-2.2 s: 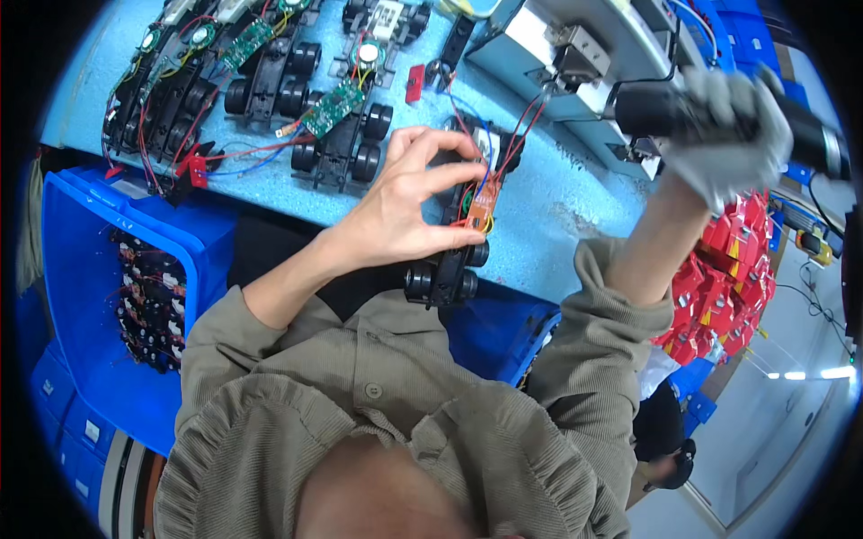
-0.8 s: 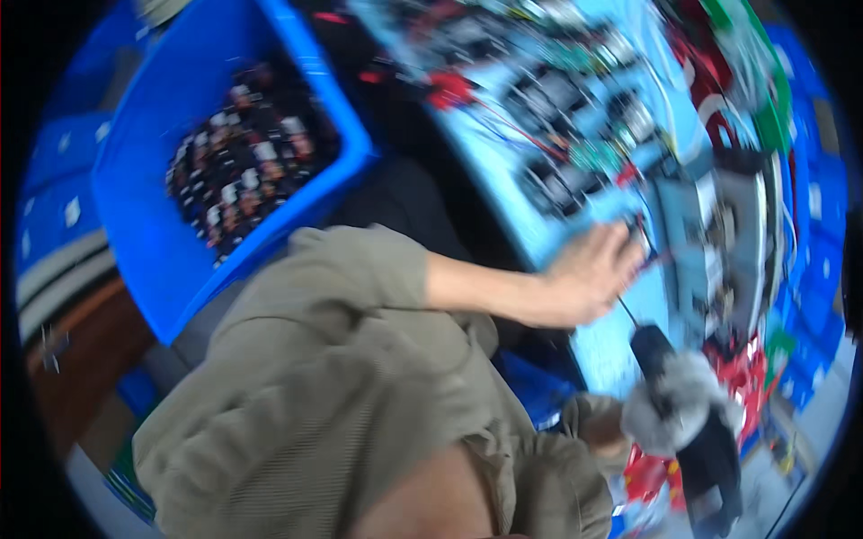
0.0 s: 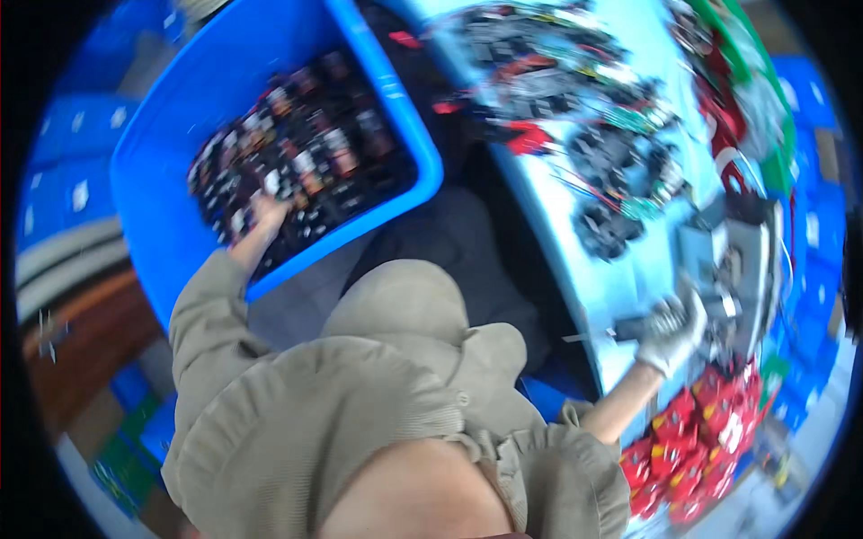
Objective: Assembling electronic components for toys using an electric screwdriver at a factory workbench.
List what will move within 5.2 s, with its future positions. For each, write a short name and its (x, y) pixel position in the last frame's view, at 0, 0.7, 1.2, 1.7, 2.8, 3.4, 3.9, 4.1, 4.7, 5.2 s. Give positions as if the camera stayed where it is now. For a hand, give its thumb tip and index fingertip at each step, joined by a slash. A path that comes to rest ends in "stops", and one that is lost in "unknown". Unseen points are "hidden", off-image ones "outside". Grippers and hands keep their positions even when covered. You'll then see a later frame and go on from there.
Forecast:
black electric screwdriver: (667, 321) (664, 313) (646, 327) (649, 331) (685, 273) (685, 276) (681, 280) (683, 285) (709, 372) (702, 372)
black toy truck chassis with circuit board: (627, 209) (627, 255) (611, 247) (603, 249) (619, 262) (618, 261) (619, 255) (624, 257) (628, 257) (615, 251)
left hand: (288, 201)/(276, 197) (590, 241)/(608, 229) (722, 186)/(740, 177) (653, 199)/(642, 184) (682, 252)/(674, 249) (676, 244)/(681, 237) (675, 232)/(665, 219) (665, 221)/(658, 214) (658, 271)/(648, 271) (638, 252)/(651, 245)
right hand: (694, 295)/(689, 288) (652, 314)/(647, 277) (634, 324)/(629, 289) (642, 324)/(636, 291) (672, 256)/(672, 244) (672, 258)/(675, 240) (672, 258)/(673, 242) (677, 262)/(676, 249) (731, 361)/(727, 351) (718, 372)/(716, 360)

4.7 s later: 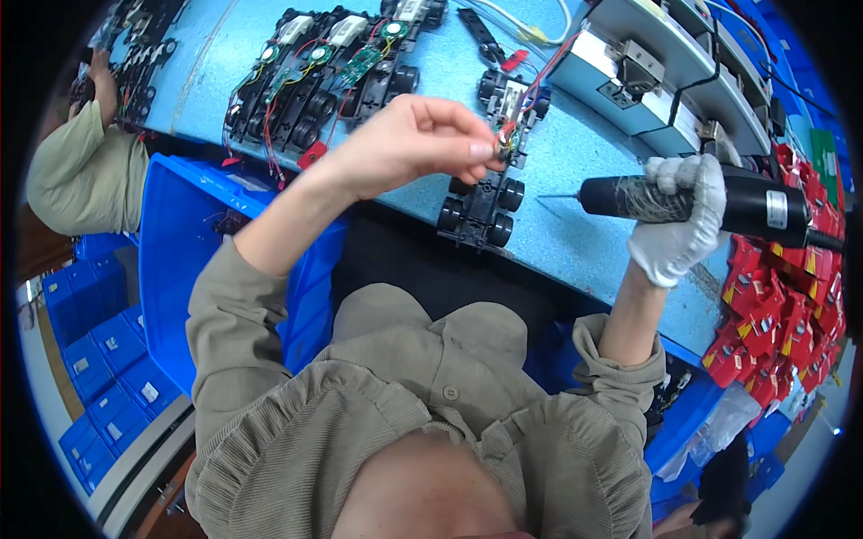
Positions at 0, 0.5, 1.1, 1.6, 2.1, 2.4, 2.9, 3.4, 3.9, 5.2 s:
black electric screwdriver: (690, 202) (671, 214) (812, 181) (737, 244) (682, 172) (657, 158) (813, 274) (764, 250) (674, 208) (653, 253)
black toy truck chassis with circuit board: (495, 162) (508, 160) (517, 179) (526, 184) (524, 183) (524, 184) (515, 186) (521, 199) (518, 199) (516, 186)
left hand: (487, 155)/(484, 165) (494, 149)/(494, 130) (508, 188)/(493, 159) (520, 188)/(508, 148) (525, 184)/(509, 155) (522, 183)/(506, 151) (507, 164)/(489, 116) (539, 126)/(542, 127) (546, 128)/(542, 128) (526, 155)/(525, 142)
right hand: (706, 164)/(696, 155) (698, 195)/(681, 181) (828, 152)/(820, 145) (803, 248)/(810, 200) (711, 133)/(705, 99) (641, 113)/(647, 71) (840, 254)/(837, 245) (801, 235)/(802, 205) (715, 176)/(680, 184) (676, 230)/(696, 189)

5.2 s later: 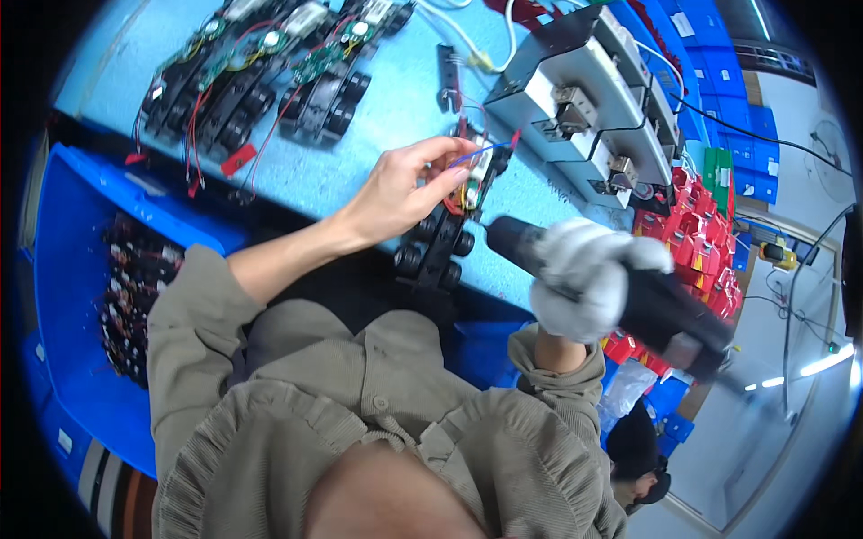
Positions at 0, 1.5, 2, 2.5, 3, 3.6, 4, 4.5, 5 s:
black electric screwdriver: (610, 290) (648, 218) (649, 180) (714, 195) (682, 241) (654, 223) (647, 241) (640, 250) (563, 236)
black toy truck chassis with circuit board: (452, 209) (458, 201) (455, 198) (466, 204) (461, 201) (459, 203) (464, 204) (276, 268) (177, 343)
left hand: (467, 181)/(463, 166) (475, 220)/(482, 163) (476, 220)/(482, 166) (471, 222)/(479, 171) (467, 212)/(487, 164) (466, 215)/(487, 168) (492, 215)/(503, 167) (279, 292)/(261, 210) (184, 336)/(180, 343)
right hand: (627, 275)/(646, 250) (691, 214)/(700, 188) (674, 170)/(682, 132) (738, 176)/(740, 158) (737, 248)/(743, 212) (690, 234)/(701, 162) (658, 226)/(655, 218) (746, 249)/(721, 255) (597, 193)/(592, 211)

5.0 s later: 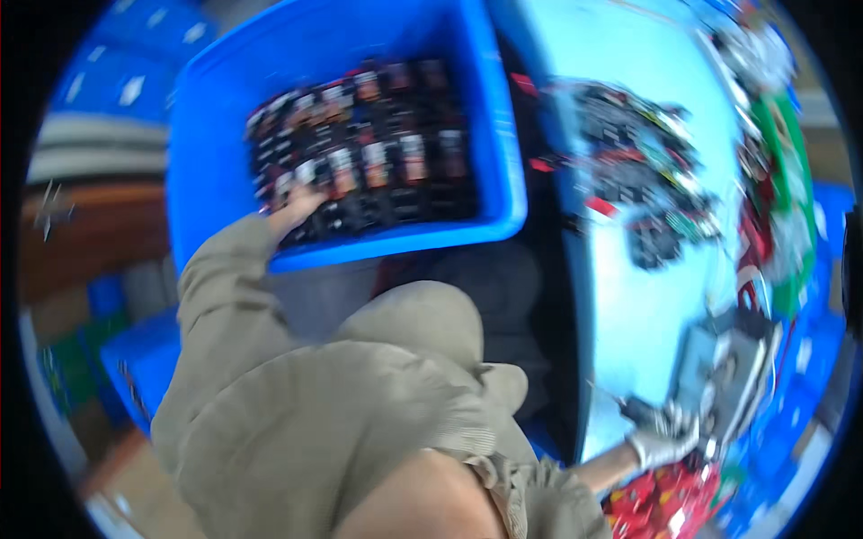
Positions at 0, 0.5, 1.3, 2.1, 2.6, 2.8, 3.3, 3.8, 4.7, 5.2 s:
black electric screwdriver: (661, 424) (681, 276) (645, 381) (627, 397) (639, 420) (630, 393) (643, 448) (655, 488) (652, 487) (647, 488)
black toy truck chassis with circuit board: (670, 232) (674, 231) (649, 340) (636, 356) (636, 381) (641, 373) (624, 337) (630, 341) stops
black toy truck chassis with circuit board: (641, 175) (641, 175) (638, 240) (653, 214) (652, 225) stops
left hand: (319, 195)/(307, 194) (517, 117)/(533, 77) (636, 272)/(665, 254) (663, 250)/(696, 235) (600, 365)/(593, 357) (675, 360)/(670, 340) (715, 283)/(736, 279) (681, 295)/(689, 302) (662, 302)/(662, 289) (651, 283)/(661, 288)
right hand: (698, 415)/(687, 423) (693, 263)/(681, 235) (639, 380)/(640, 346) (618, 399)/(626, 363) (626, 424)/(638, 382) (609, 404)/(624, 368) (639, 439)/(644, 423) (670, 490)/(681, 483) (670, 482)/(679, 480) (664, 485)/(674, 483)

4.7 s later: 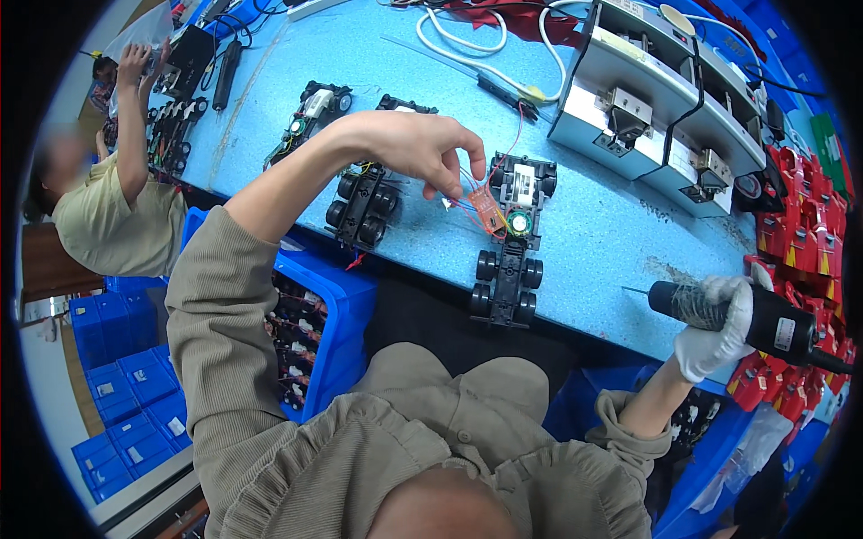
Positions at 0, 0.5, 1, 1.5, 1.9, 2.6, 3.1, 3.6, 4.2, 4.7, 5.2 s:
black electric screwdriver: (731, 315) (731, 319) (731, 315) (732, 315) (731, 314) (727, 338) (727, 328) (735, 325) (826, 241) (812, 220) (677, 196)
black toy truck chassis with circuit board: (514, 240) (514, 239) (514, 240) (514, 239) (515, 241) (508, 227) (509, 217) (512, 208) (504, 215) (510, 212) (517, 227)
left hand: (460, 193)/(466, 177) (436, 198)/(454, 184) (438, 196)/(439, 189) (442, 203)/(453, 187) (474, 157)/(488, 143) (492, 242)/(497, 229) (499, 227)/(502, 216) (499, 222)/(506, 210) (500, 215)/(488, 181) (504, 213)/(490, 182) (517, 219)/(502, 188)
right hand: (744, 289)/(760, 265) (745, 295)/(761, 271) (742, 288)/(762, 267) (743, 289)/(762, 269) (744, 286)/(761, 266) (732, 324)/(754, 287) (732, 318)/(751, 282) (744, 323)/(763, 285) unknown

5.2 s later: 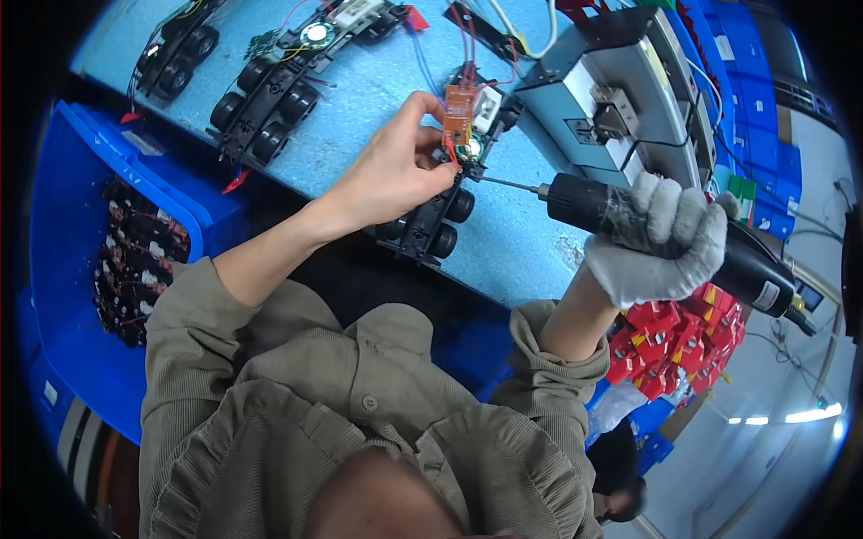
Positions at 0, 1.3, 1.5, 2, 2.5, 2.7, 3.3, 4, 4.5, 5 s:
black electric screwdriver: (670, 236) (732, 288) (721, 282) (647, 289) (649, 236) (649, 213) (636, 279) (722, 227) (678, 229) (675, 219)
black toy truck chassis with circuit board: (452, 175) (465, 203) (453, 204) (456, 210) (455, 211) (452, 214) (453, 205) (459, 198) stops
left hand: (456, 166)/(447, 125) (472, 141)/(478, 110) (473, 118)/(481, 108) (487, 121)/(490, 114) (494, 132)/(489, 122) (483, 143)/(477, 124) (466, 155)/(469, 134) (469, 217)/(482, 155) stops
right hand: (723, 234)/(726, 221) (756, 270)/(755, 275) (745, 260)/(744, 258) (694, 274)/(703, 239) (624, 154)/(666, 133) (617, 135)/(658, 114) (614, 212)/(654, 186) (761, 214)/(762, 206) (727, 231)/(736, 198) (703, 210)/(736, 176)

